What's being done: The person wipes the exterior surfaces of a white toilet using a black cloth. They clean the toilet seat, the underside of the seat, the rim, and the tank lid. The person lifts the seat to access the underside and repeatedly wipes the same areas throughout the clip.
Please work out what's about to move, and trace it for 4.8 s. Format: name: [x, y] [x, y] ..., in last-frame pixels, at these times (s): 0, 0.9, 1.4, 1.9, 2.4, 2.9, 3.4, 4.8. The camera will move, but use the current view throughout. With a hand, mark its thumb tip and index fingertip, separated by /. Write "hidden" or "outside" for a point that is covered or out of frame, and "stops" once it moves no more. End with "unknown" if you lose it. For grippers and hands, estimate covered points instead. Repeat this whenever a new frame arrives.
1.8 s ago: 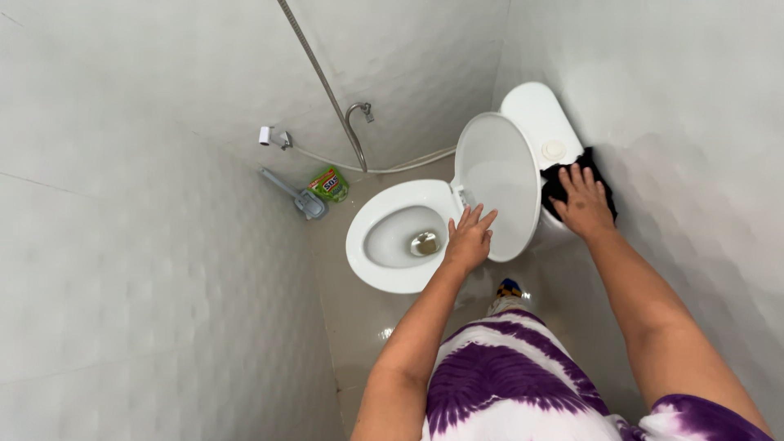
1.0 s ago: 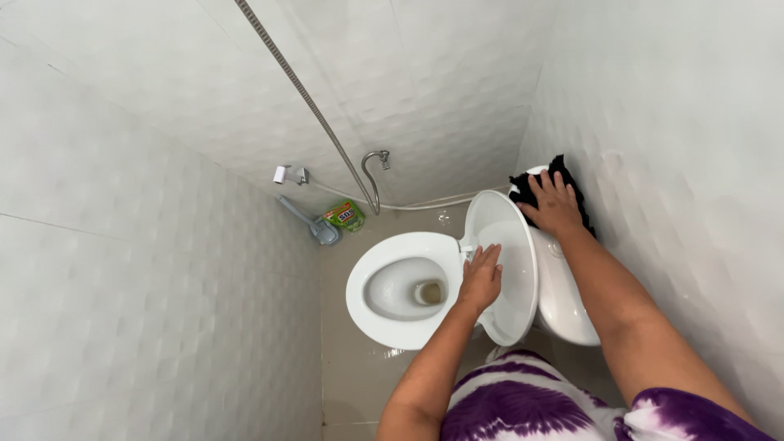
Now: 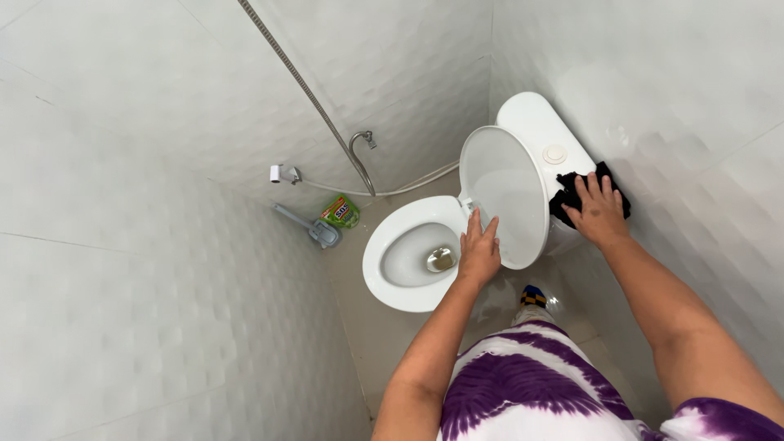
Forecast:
black cloth: [586, 195] [532, 122] [553, 156] [585, 199] [573, 159] [524, 121] [557, 164] [526, 118]
left hand: [494, 242]/[496, 218] [510, 205]/[521, 178] [524, 230]/[541, 201] [528, 238]/[536, 209] [540, 182]/[536, 147] [534, 188]/[523, 154] [525, 189]/[517, 156] [534, 189]/[519, 153]
right hand: [564, 207]/[578, 177] [509, 137]/[511, 110] [552, 162]/[558, 137] [567, 213]/[576, 181] [545, 189]/[536, 158] [502, 135]/[514, 105] [557, 171]/[569, 144] [513, 130]/[516, 104]

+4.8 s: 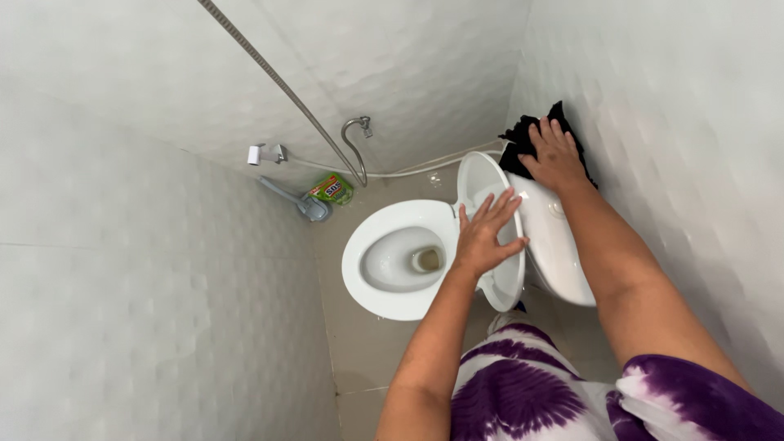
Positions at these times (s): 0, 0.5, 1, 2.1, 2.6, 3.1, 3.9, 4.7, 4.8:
black cloth: [541, 146] [572, 226] [569, 246] [550, 171] [577, 259] [550, 210] [545, 168] [574, 248] [569, 235]
white toilet lid: [491, 228] [478, 239] [476, 243] [484, 233] [470, 241] [474, 240] [487, 233] stops
left hand: [527, 245]/[519, 199] [510, 246]/[500, 200] [509, 245]/[497, 197] [519, 245]/[506, 197] [495, 246]/[483, 199] [503, 248]/[490, 199] [520, 244]/[508, 198] [512, 238]/[498, 192] [515, 239]/[501, 193]
right hand: [522, 158]/[533, 126] [558, 236]/[583, 204] [536, 271]/[540, 232] [551, 181]/[568, 153] [544, 281]/[566, 242] [516, 237]/[520, 198] [542, 180]/[562, 150] [545, 266]/[569, 228] [536, 256]/[551, 218]

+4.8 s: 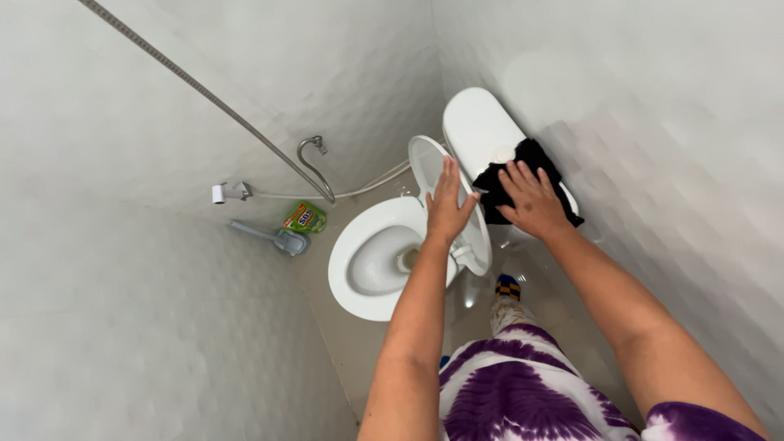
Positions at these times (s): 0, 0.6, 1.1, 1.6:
black cloth: [523, 181] [478, 117] [511, 156] [537, 182]
white toilet lid: [450, 203] [458, 189] [459, 194] [458, 205]
left hand: [476, 197]/[452, 158] [496, 190]/[474, 154] [498, 193]/[479, 161] [471, 249]/[465, 220]
right hand: [501, 210]/[503, 171] [466, 141]/[470, 107] [517, 164]/[524, 144] [528, 189]/[544, 164]

